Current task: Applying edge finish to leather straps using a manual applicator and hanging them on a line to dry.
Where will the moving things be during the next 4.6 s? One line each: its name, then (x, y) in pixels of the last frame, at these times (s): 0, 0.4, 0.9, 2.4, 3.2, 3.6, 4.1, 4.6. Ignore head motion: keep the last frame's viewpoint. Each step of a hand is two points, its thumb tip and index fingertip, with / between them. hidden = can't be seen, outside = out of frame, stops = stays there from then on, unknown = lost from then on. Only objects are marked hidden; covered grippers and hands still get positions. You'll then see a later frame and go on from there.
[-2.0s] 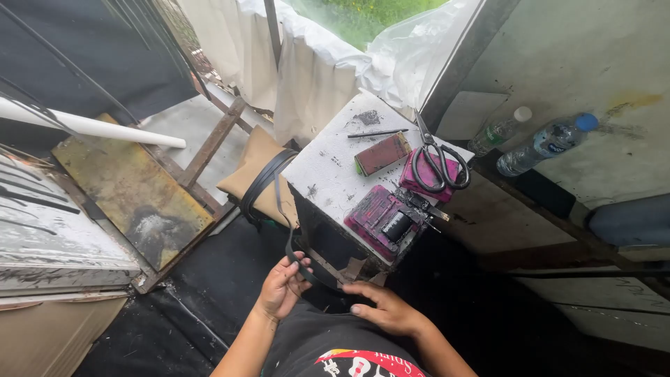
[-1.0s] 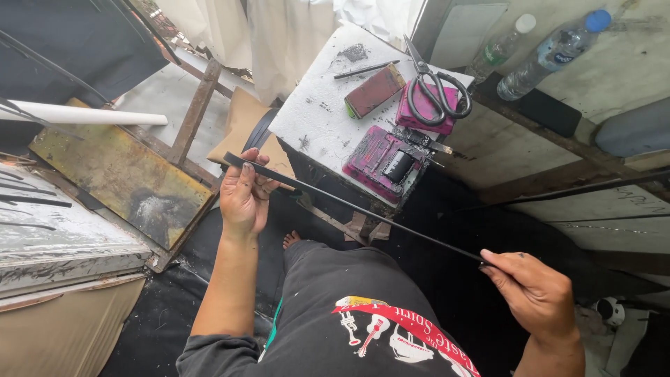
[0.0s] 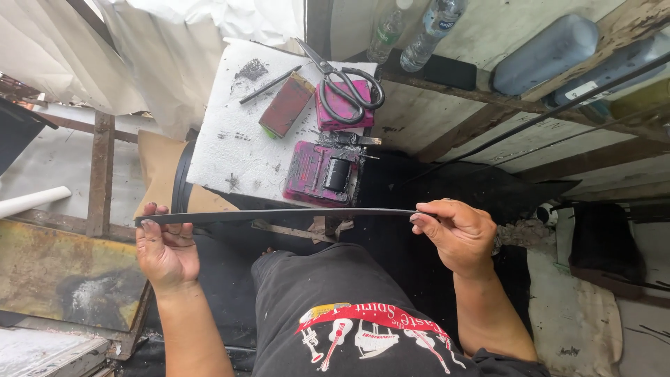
black leather strap: (288, 213) (290, 250) (344, 241) (344, 145) (287, 142) (225, 121) (155, 107) (208, 153)
left hand: (145, 223)/(149, 208) (180, 218)/(189, 238) (303, 260)/(302, 262) (254, 147)/(254, 136) (225, 140)/(223, 129) (169, 125)/(159, 117) (95, 121)/(97, 108) (181, 141)/(181, 123)
right hand: (416, 218)/(420, 210) (418, 270)/(425, 255) (401, 240)/(400, 235) (343, 173)/(348, 167) (339, 172)/(344, 173) (341, 168)/(339, 169) (331, 169)/(319, 164) (323, 170)/(320, 176)

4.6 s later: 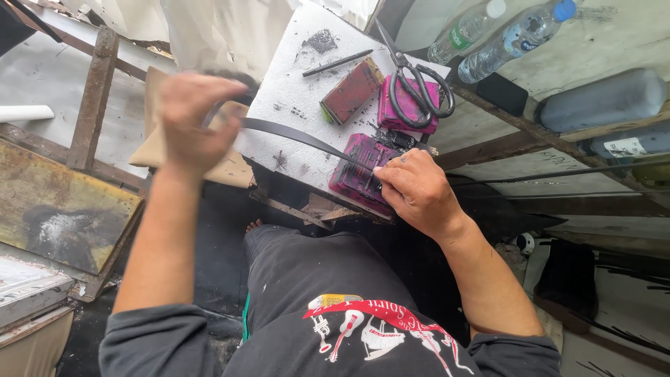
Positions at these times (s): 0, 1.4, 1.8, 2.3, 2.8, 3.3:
black leather strap: (267, 127) (286, 127) (290, 126) (295, 130) (389, 179) (394, 186)
left hand: (238, 106)/(245, 87) (374, 174)/(380, 173) (375, 174)/(381, 174) stops
right hand: (382, 172)/(378, 178) (415, 182)/(406, 187) (431, 189)/(424, 196) (460, 201)/(452, 209) (491, 216)/(484, 221) (522, 235)/(518, 240)

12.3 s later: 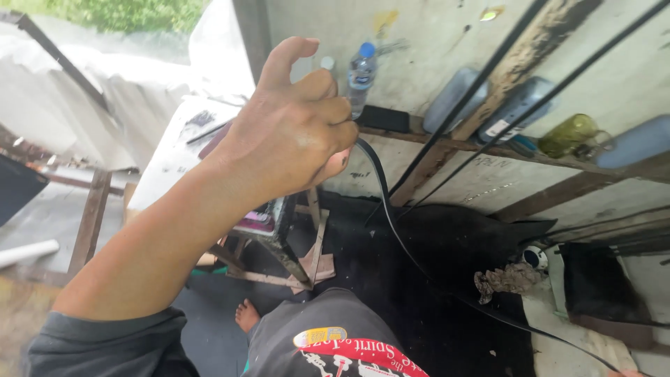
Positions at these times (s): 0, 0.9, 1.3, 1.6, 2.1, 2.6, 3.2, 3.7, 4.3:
black leather strap: (419, 267) (466, 244) outside outside outside outside outside outside outside
left hand: (344, 133)/(332, 139) outside outside outside outside outside (575, 307)/(585, 307) (643, 339)/(667, 344) outside
right hand: (613, 351)/(609, 355) (489, 352)/(483, 345) (549, 339)/(547, 334) outside outside outside outside outside outside

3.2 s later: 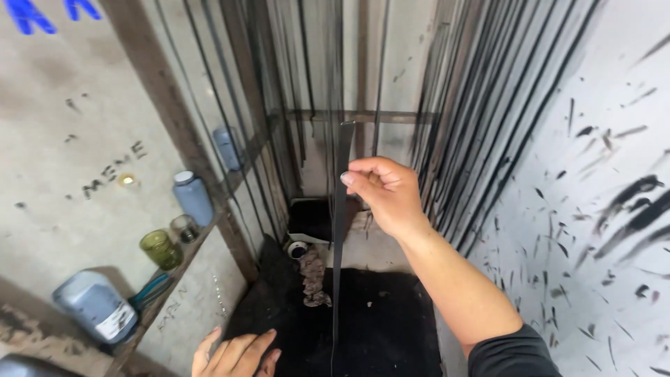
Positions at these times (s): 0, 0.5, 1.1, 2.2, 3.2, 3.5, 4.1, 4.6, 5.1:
black leather strap: (338, 241) (380, 238) (420, 218) (534, 192) (568, 176) (571, 176) (571, 166) (579, 161) (586, 156)
left hand: (274, 345)/(275, 334) (305, 292)/(308, 280) (320, 251)/(327, 243) (574, 34)/(617, 18) outside outside outside outside outside
right hand: (346, 177)/(348, 169) (393, 181)/(394, 170) (444, 160)/(447, 156) (602, 119)/(610, 115) (638, 116)/(646, 111) (640, 115)/(648, 111) (639, 100)/(645, 95) (663, 77)/(667, 78) outside

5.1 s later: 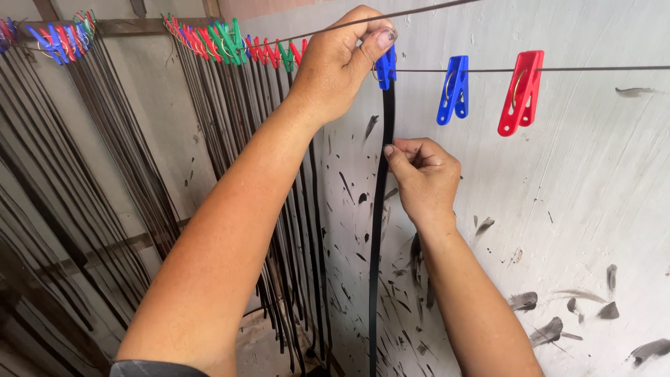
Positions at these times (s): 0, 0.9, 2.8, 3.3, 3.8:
black leather strap: (375, 241) (376, 242) (335, 211) (336, 211) hidden
blue clothespin: (386, 65) (388, 64) (328, 74) (328, 74) hidden
right hand: (391, 148)/(392, 147) (391, 148)/(392, 145) (337, 127)/(337, 109) (345, 136)/(353, 118) (254, 340)/(249, 334)

